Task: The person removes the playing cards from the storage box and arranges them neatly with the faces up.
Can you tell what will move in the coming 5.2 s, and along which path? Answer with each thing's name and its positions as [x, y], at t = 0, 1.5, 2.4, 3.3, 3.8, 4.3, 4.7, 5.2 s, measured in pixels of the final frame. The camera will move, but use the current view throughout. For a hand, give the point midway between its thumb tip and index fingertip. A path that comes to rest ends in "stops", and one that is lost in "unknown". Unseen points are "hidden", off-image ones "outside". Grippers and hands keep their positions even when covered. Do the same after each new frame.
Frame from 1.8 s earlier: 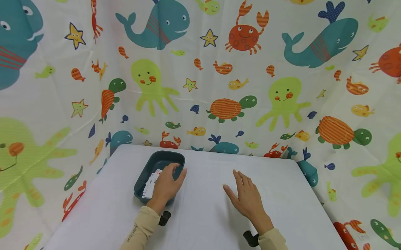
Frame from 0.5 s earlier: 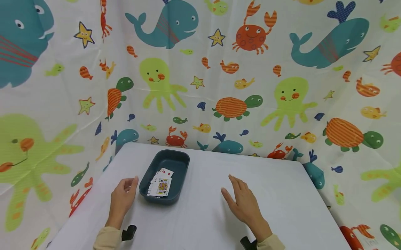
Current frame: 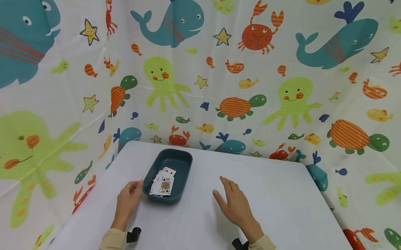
left hand: [136, 183] [143, 177] [143, 178] stops
right hand: [213, 185] [179, 184] [166, 176] [157, 181] [156, 182] stops

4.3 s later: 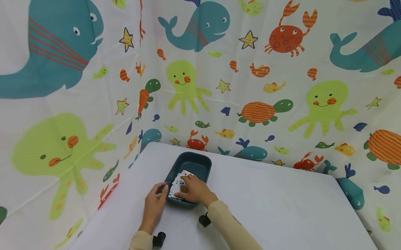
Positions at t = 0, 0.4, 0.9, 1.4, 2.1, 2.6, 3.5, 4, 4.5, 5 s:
king of spades card: [184, 188] [183, 186] [183, 186] [184, 185] [185, 180] [192, 175] [225, 179] [221, 189] [219, 194] [218, 193]
right hand: [174, 187] [175, 187] [175, 188] [174, 187] [176, 182] [183, 176] [217, 178] [214, 189] [212, 194] [211, 196]

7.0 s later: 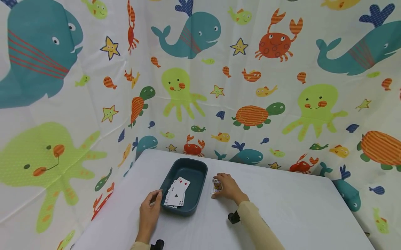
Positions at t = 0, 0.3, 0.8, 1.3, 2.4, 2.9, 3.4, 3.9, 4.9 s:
ace of clubs card: [176, 196] [176, 196] [176, 196] [176, 196] [176, 196] [176, 189] [175, 187] [175, 188] [181, 177]
right hand: [209, 188] [209, 184] [211, 173] [201, 170] [171, 181] [169, 185] [168, 189] [169, 190] [174, 177]

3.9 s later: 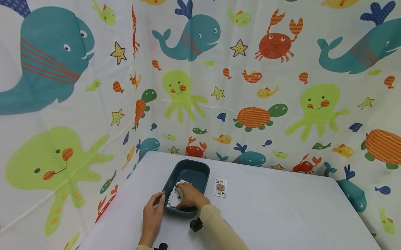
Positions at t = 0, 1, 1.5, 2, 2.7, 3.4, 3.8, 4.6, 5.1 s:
ace of clubs card: [178, 196] [184, 185] [196, 180] [209, 179] [226, 179] [233, 183] [235, 187] stops
right hand: [171, 199] [177, 185] [190, 179] [202, 179] [220, 178] [226, 184] [228, 189] stops

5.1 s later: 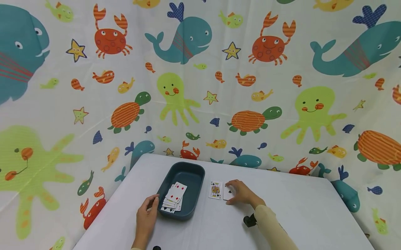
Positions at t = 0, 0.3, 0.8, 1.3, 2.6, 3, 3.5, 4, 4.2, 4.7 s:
right hand: [223, 195] [223, 194] [223, 185] [215, 180] [187, 183] [179, 186] [171, 190] [169, 189] [168, 190] [169, 193]

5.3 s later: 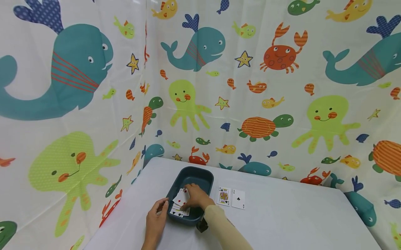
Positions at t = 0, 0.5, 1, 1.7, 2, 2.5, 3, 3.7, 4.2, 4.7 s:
four of diamonds card: [182, 199] [183, 195] [187, 188] [198, 184] [205, 184] [217, 187] [230, 190] [245, 197] [252, 201] [253, 203]
right hand: [178, 200] [179, 197] [182, 190] [192, 186] [199, 185] [212, 188] [225, 191] [241, 197] [248, 202] [249, 206]

